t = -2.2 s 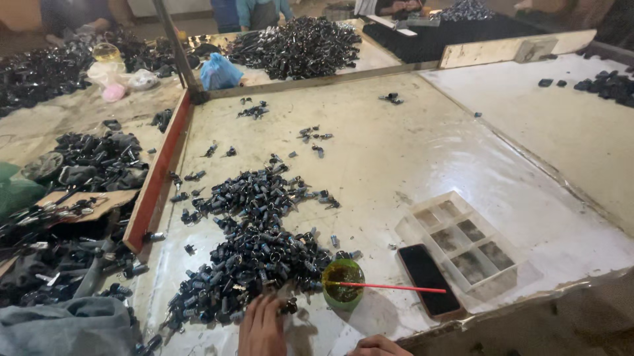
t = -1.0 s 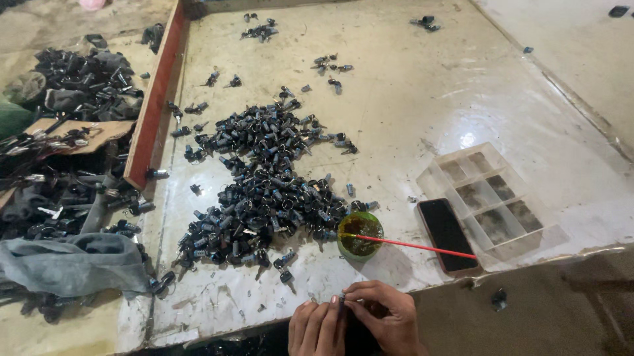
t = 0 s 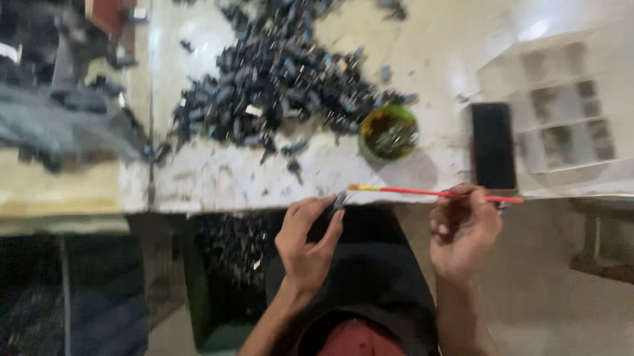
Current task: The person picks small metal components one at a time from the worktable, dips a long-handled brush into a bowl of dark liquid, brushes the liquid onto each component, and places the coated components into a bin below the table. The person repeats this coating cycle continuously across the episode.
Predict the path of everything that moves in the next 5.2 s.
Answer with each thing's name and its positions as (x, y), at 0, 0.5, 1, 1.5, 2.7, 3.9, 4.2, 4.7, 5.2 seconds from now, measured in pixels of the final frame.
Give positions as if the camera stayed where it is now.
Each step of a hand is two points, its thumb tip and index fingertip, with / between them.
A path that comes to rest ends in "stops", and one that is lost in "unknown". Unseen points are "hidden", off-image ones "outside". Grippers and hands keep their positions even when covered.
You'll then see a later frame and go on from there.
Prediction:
red long-handled brush: (436, 194) (477, 188) (462, 167) (462, 167) (462, 167) (444, 211) (459, 206) (472, 196) (457, 164)
small lock cylinder with keys: (294, 151) (294, 151) (294, 151) (296, 185) (343, 226) (346, 207) (353, 200) (339, 208) hidden
left hand: (337, 214)/(327, 199) (343, 221)/(331, 205) (297, 199)/(290, 180) (310, 171)/(310, 157) (338, 213)/(346, 204) (343, 219)/(334, 208) (356, 210)/(346, 193) (340, 218)/(328, 203) (258, 174)/(255, 156)
right hand: (483, 194)/(457, 196) (534, 203)/(500, 198) (376, 197)/(379, 183) (357, 220)/(352, 211) (364, 238)/(362, 218) (482, 212)/(456, 212) (491, 207)/(467, 205) (505, 203)/(480, 198) (418, 197)/(415, 191)

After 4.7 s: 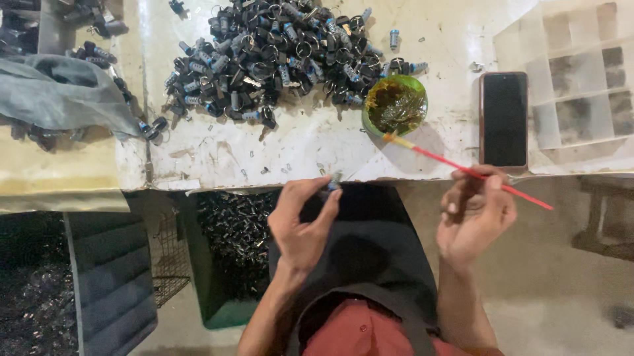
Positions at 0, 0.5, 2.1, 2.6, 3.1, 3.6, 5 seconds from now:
red long-handled brush: (468, 172) (394, 117) stops
small lock cylinder with keys: hidden hidden (251, 158) (263, 152) (292, 156) (298, 177) (318, 187)
left hand: (332, 194)/(321, 179) (248, 147)/(244, 129) (256, 166)/(249, 155) (266, 160)/(263, 143) (292, 168)/(293, 148) (299, 191)/(300, 173) (326, 196)/(315, 175)
right hand: (501, 180)/(476, 174) (413, 173)/(410, 166) (555, 142)/(569, 130) unknown

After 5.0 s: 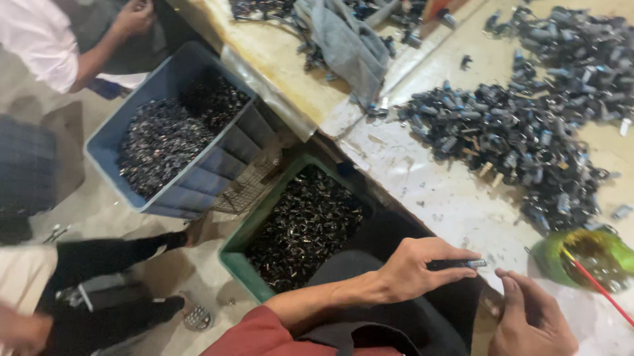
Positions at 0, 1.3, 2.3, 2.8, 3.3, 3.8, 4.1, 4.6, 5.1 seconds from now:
red long-handled brush: (604, 292) (604, 292) (604, 292) (604, 292) outside outside outside stops
small lock cylinder with keys: (470, 264) (481, 286) (484, 294) (480, 297) (481, 272) (473, 276) hidden hidden hidden
left hand: (469, 276)/(476, 254) (472, 294)/(484, 274) (471, 299)/(485, 283) (465, 301)/(479, 284) (476, 281)/(483, 262) (466, 280)/(473, 260) (407, 231)/(412, 215) (533, 178)/(544, 148) (469, 185)/(498, 162)
right hand: (508, 282)/(506, 280) (491, 304)/(497, 301) (485, 303)/(499, 301) (503, 308)/(510, 309) outside outside (565, 315)/(577, 309) (484, 278)/(502, 267) (513, 282)/(520, 276)

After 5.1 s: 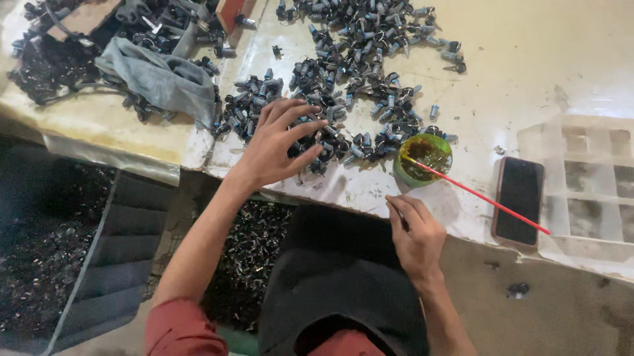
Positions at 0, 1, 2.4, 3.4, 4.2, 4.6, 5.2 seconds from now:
red long-handled brush: (475, 194) (475, 194) (478, 224) (473, 202) stops
small lock cylinder with keys: hidden (369, 222) (358, 210) hidden hidden hidden hidden
small lock cylinder with keys: hidden hidden hidden hidden (335, 202) (331, 214) (348, 214)
left hand: (317, 150)/(325, 121) (372, 234)/(369, 218) (358, 219)/(353, 201) (316, 193)/(309, 180) (336, 212)/(330, 192) (334, 220)/(331, 209) (346, 221)/(355, 209)
right hand: (390, 206)/(391, 198) (385, 231)/(387, 226) (520, 237)/(499, 231) (426, 218)/(424, 217) (395, 221)/(394, 214) (409, 209)/(412, 206) (390, 216)/(391, 207)

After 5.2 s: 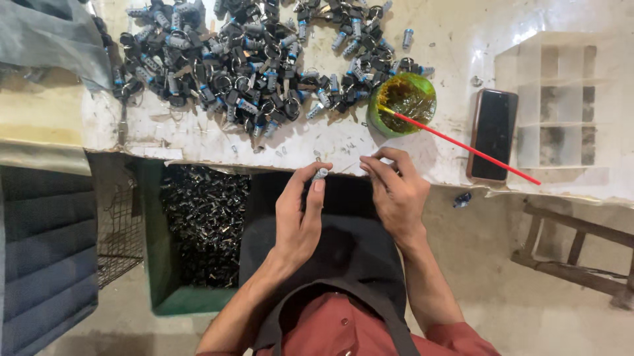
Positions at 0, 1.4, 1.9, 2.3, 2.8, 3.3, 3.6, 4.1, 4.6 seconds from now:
red long-handled brush: (460, 145) (460, 145) (460, 145) (460, 145) (460, 145) (460, 145) (460, 145) (462, 156) (425, 191)
small lock cylinder with keys: (320, 175) hidden hidden hidden (330, 185) (338, 187) (335, 191) (322, 189) (334, 182)
right hand: (365, 168)/(366, 160) (366, 201)/(362, 192) (354, 203)/(348, 196) (355, 202)/(354, 197) (360, 199)/(365, 192) (359, 200)/(365, 193) (365, 199)/(371, 194) (453, 166)/(460, 153) (458, 197)/(439, 196)

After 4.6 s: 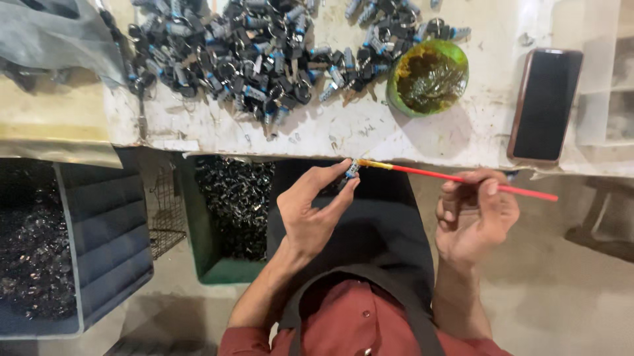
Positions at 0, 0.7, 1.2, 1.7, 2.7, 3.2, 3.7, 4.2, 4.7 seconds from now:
red long-handled brush: (457, 179) (495, 128) (495, 128) (495, 128) (495, 128) (514, 140) (460, 171) (510, 155) (456, 114)
small lock cylinder with keys: hidden hidden (268, 139) (375, 185) (375, 189) (334, 165) (344, 161) (341, 165) hidden
left hand: (353, 182)/(345, 160) (280, 152)/(265, 140) (272, 142)/(265, 128) (372, 198)/(374, 180) (369, 196)/(360, 187) (331, 172)/(335, 152) (349, 175)/(341, 152) (343, 177)/(333, 156) (276, 120)/(256, 107)
right hand: (498, 184)/(474, 182) (464, 135)/(480, 117) (379, 171)/(385, 143) (390, 186)/(391, 181) (384, 193)/(399, 185) (534, 143)/(516, 137) (490, 177)/(474, 171) (544, 167)/(518, 161) (405, 160)/(405, 160)

